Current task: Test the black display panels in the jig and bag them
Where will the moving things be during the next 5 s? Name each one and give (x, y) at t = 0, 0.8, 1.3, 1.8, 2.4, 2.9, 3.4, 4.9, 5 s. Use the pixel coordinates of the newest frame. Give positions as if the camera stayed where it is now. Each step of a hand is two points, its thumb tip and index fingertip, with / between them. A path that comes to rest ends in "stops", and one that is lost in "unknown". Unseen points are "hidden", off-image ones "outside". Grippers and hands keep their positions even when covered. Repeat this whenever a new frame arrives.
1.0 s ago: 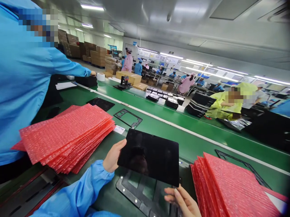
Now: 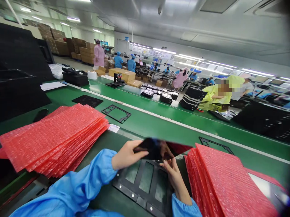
black display panel: (162, 149) (158, 128) (154, 126) stops
black plastic frame: (116, 113) (121, 114) (158, 133) (159, 166) (149, 176) (145, 175) (143, 172) stops
red bubble wrap bag: (231, 181) (231, 181) (231, 181) (231, 181) (231, 181) (231, 181) (223, 180) hidden (52, 107)
left hand: (148, 152)/(150, 147) (133, 116)/(129, 119) (153, 152)/(153, 140) (137, 159)/(141, 147) (132, 165)/(134, 162) (132, 163)/(132, 162) (167, 172)/(169, 160) unknown
right hand: (165, 159)/(166, 152) (171, 136)/(174, 136) (160, 149)/(155, 141) (187, 183)/(178, 176) (177, 188)/(171, 186) outside/(222, 212) (242, 204)/(257, 203) (197, 190)/(196, 181) (199, 192)/(200, 184)

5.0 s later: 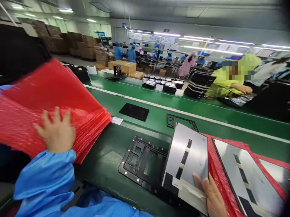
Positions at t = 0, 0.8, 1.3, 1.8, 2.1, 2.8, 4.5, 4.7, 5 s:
black display panel: (187, 166) (154, 165) (151, 161) (151, 162) (152, 163) (152, 163) (145, 160) (148, 160) (145, 148)
red bubble wrap bag: (50, 102) (76, 121) stops
left hand: (78, 122)/(70, 111) (134, 147)/(132, 146) (137, 144)/(137, 137) (137, 149)/(137, 144) (137, 149)/(137, 143) (135, 153)/(134, 146) unknown
right hand: (203, 178)/(204, 171) (162, 178)/(150, 175) (171, 169)/(181, 162) (170, 169)/(179, 162) (170, 169)/(179, 162) (169, 170)/(179, 165) (155, 148)/(158, 146) (163, 149)/(164, 148) (179, 169)/(178, 159)

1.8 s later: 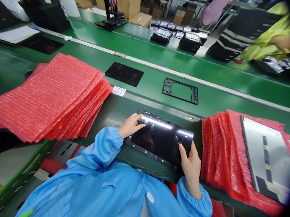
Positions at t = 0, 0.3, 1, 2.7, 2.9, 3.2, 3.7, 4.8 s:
black display panel: (161, 138) (161, 138) (161, 138) (159, 138) (165, 140) (159, 126) (160, 124) (177, 105)
black plastic frame: (180, 90) (180, 90) (180, 90) (180, 90) (180, 90) (180, 90) (180, 90) (140, 74)
right hand: (181, 145)/(190, 137) (180, 145)/(190, 137) (179, 145)/(188, 139) (168, 126)/(171, 122) (180, 128)/(180, 126) (197, 151)/(197, 140) (194, 143)/(188, 133) (192, 126)/(191, 120)

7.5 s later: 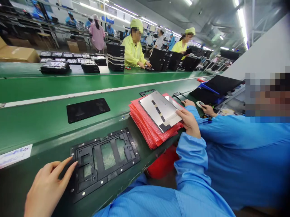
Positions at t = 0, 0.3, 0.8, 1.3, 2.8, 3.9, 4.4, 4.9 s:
black display panel: (161, 110) (150, 129) (99, 160) (107, 156) (106, 158) (93, 164) (80, 164) (85, 151)
right hand: (176, 110)/(176, 113) (169, 122)/(167, 120) (134, 140)/(122, 161) (124, 147)/(129, 134) (123, 150)/(123, 139) (99, 152)/(98, 144) unknown

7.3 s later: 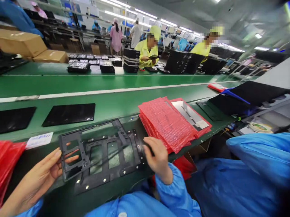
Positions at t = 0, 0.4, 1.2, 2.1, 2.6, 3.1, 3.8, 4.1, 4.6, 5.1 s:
black display panel: hidden hidden hidden (121, 143) (137, 130) (127, 141) (112, 157) (114, 157) stops
black plastic frame: hidden (109, 157) (115, 155) (115, 155) (115, 155) (115, 155) hidden hidden hidden hidden
red bubble wrap bag: (168, 122) (168, 122) (164, 120) (4, 189) hidden hidden hidden hidden hidden hidden
right hand: (146, 147)/(144, 140) (165, 146)/(165, 138) (166, 121)/(173, 121) (135, 149)/(133, 133) (148, 138)/(152, 123) unknown

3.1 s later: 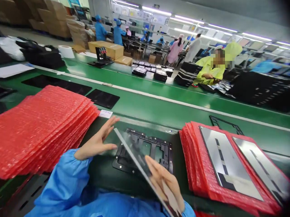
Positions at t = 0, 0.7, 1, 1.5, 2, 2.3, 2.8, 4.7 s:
black display panel: (167, 149) (148, 154) (148, 155) (148, 154) (148, 154) (147, 154) (145, 153) (145, 141)
left hand: (118, 144)/(117, 118) (131, 139)/(133, 133) (129, 143)/(131, 136) (129, 143)/(130, 137) (129, 144)/(129, 137) (128, 145)/(127, 137) (127, 144)/(128, 138) (125, 130)/(126, 124)

